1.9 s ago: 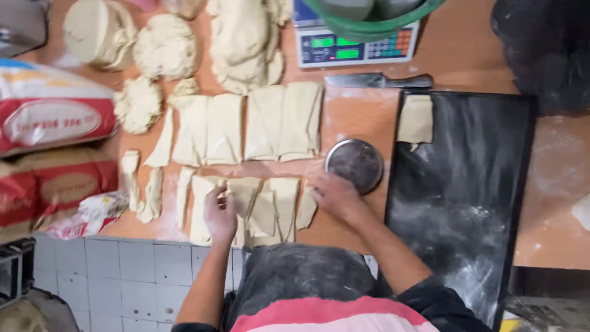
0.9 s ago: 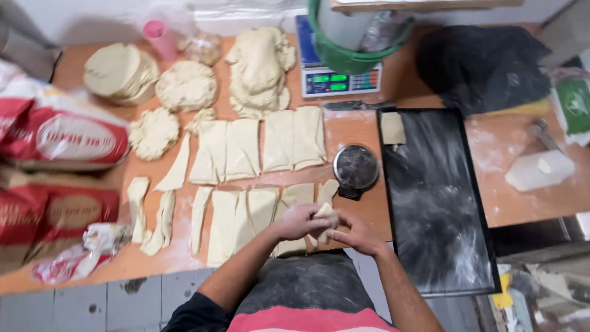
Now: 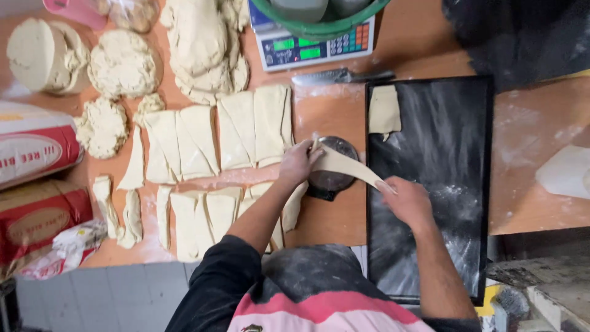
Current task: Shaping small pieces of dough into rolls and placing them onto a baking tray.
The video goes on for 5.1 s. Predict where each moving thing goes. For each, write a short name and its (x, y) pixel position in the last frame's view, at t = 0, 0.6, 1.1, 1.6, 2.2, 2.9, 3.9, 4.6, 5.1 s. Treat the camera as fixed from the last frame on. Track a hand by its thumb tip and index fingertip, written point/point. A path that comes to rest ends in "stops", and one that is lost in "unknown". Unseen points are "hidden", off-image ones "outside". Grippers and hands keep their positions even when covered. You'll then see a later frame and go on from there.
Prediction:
dough triangle: (343, 164) (322, 159) stops
dough scrap strip: (294, 207) (300, 199) (296, 222) (263, 272) (264, 252) (296, 242) (270, 239) (254, 269) (272, 277)
left hand: (321, 153)/(311, 151) (298, 204)/(294, 193) (288, 227)/(287, 213) (265, 272)/(271, 266) (263, 265)/(270, 252) (295, 241)/(296, 237) (277, 243)/(275, 231) (262, 267)/(262, 248) (277, 272)/(273, 265)
right hand: (376, 186)/(380, 191) (336, 217)/(343, 213) (297, 237)/(298, 228) (263, 279)/(268, 268) (308, 225)/(314, 216) (298, 252)/(297, 233) (311, 212)/(316, 201) (252, 282)/(257, 267) (281, 279)/(283, 270)

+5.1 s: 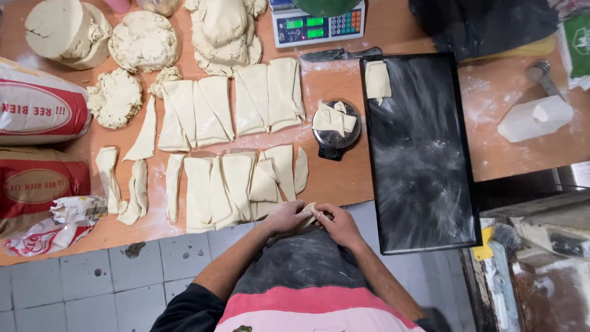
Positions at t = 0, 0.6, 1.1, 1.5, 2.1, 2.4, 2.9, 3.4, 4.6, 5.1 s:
dough triangle: (332, 120) (328, 121) (321, 122) (321, 126) (339, 130) (343, 139) (325, 132) (323, 133) (338, 143) (368, 120)
dough scrap strip: (308, 214) (323, 195) stops
left hand: (310, 214)/(302, 214) (318, 148)/(316, 143) (318, 133)/(326, 117) (316, 133)/(320, 112) (323, 132)/(322, 130) (335, 130)/(334, 126) (334, 122)/(333, 116) (330, 119)/(324, 116) (336, 126)/(330, 117) (375, 82)/(373, 86)
right hand: (317, 214)/(315, 211) (351, 121)/(351, 117) (332, 114)/(332, 111) (329, 125)/(330, 114) (377, 133)/(381, 130) (376, 135)/(384, 122) (339, 124)/(342, 122) (337, 123)/(341, 122) (373, 137)/(380, 140) (397, 93)/(394, 89)

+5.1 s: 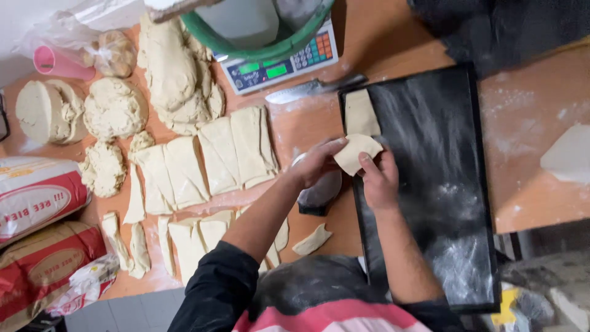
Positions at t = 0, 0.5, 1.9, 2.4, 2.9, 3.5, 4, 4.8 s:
dough triangle: (356, 153) (368, 120) (349, 115) stops
dough triangle: hidden hidden (253, 255) (287, 228) (307, 172) (302, 169) stops
dough scrap strip: (312, 241) (312, 241) (312, 241) (312, 241) (312, 241) (301, 236) (282, 269) (278, 261)
left hand: (339, 138)/(343, 134) (362, 123)/(374, 95) (241, 282)/(245, 266) (263, 206)/(260, 206) (279, 168)/(269, 163) (270, 258)/(269, 250) (266, 295)/(271, 280) (268, 283)/(262, 260)
right hand: (363, 155)/(365, 143) (372, 139)/(383, 129) (230, 291)/(232, 270) (284, 265)/(292, 267) (317, 193)/(325, 191) (301, 248)/(302, 238) (248, 311)/(244, 302) (268, 276)/(264, 267)

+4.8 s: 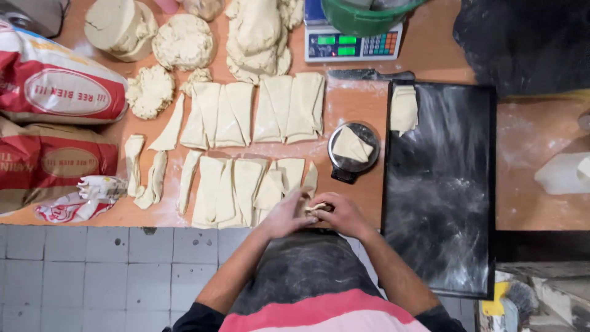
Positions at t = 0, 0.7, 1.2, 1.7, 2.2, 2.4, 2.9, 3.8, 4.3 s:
dough scrap strip: (314, 210) (330, 206) (316, 212) (319, 219) (326, 209) (331, 194) (319, 200) stops
left hand: (314, 218)/(309, 198) (343, 210)/(344, 209) (327, 218)/(321, 209) (316, 227)/(309, 225) (322, 210)/(322, 204) (324, 191)/(324, 182) (337, 145)/(334, 134) (345, 162)/(344, 158) (336, 151)/(341, 131)
right hand: (317, 209)/(314, 201) (360, 162)/(361, 155) (328, 210)/(327, 202) (321, 217)/(323, 209) (326, 205)/(328, 199) (339, 192)/(341, 185) (364, 166)/(363, 162) (381, 143)/(383, 139) (348, 199)/(347, 196)

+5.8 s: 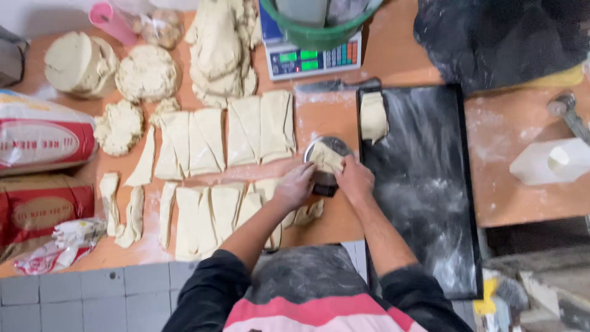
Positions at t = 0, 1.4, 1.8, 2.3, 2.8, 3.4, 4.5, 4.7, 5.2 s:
dough triangle: (326, 158) (349, 178) (377, 159) (383, 132) (383, 116) (362, 124) stops
dough triangle: (266, 189) (266, 189) (266, 189) (266, 189) (266, 189) (266, 189) (303, 212) (323, 177) (321, 160)
left hand: (312, 186)/(314, 169) (327, 172)/(325, 163) (363, 134)/(365, 143) (379, 129)/(388, 114) (321, 131)/(318, 121) (226, 226)/(223, 218) (285, 176)/(281, 182) (290, 145)/(284, 152) (306, 160)/(298, 152)
right hand: (334, 170)/(345, 166) (379, 189)/(380, 185) (380, 153)/(384, 147) (383, 146)/(395, 144) (377, 133)/(385, 119) (265, 193)/(265, 175) (317, 224)/(319, 230) (360, 200)/(364, 210) (336, 169)/(340, 173)

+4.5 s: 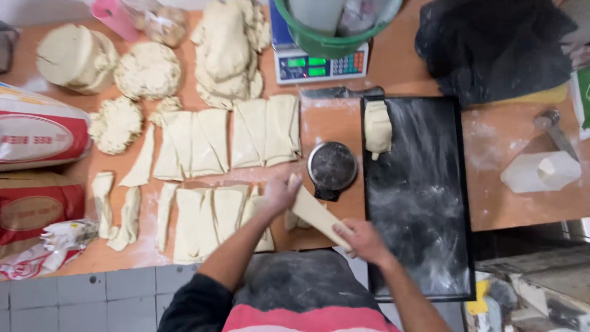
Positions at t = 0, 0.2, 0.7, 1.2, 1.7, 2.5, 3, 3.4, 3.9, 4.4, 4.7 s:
dough triangle: (316, 215) (336, 180) (335, 163) (331, 161) stops
dough scrap strip: (311, 222) (311, 222) (311, 222) (311, 222) (311, 220) (313, 237) (306, 227) (307, 232) (307, 230) (314, 217) (318, 223)
left hand: (301, 177)/(295, 183) (305, 146)/(296, 153) (320, 161)/(312, 153) (303, 215)/(300, 210) (289, 237)/(289, 231) (315, 237)/(316, 235) (299, 226)/(296, 218) (303, 233)/(300, 233) (305, 237)/(299, 238) (307, 217)/(307, 210) (314, 202)/(314, 194)
right hand: (335, 227)/(334, 233) (377, 204)/(379, 214) (353, 171)/(355, 176) (346, 219)/(347, 214) (317, 227)/(325, 221) (325, 209)/(326, 202) (331, 178)/(333, 171) (309, 238)/(303, 224) (311, 242)/(310, 228) (341, 204)/(344, 197) (333, 178)/(333, 175)

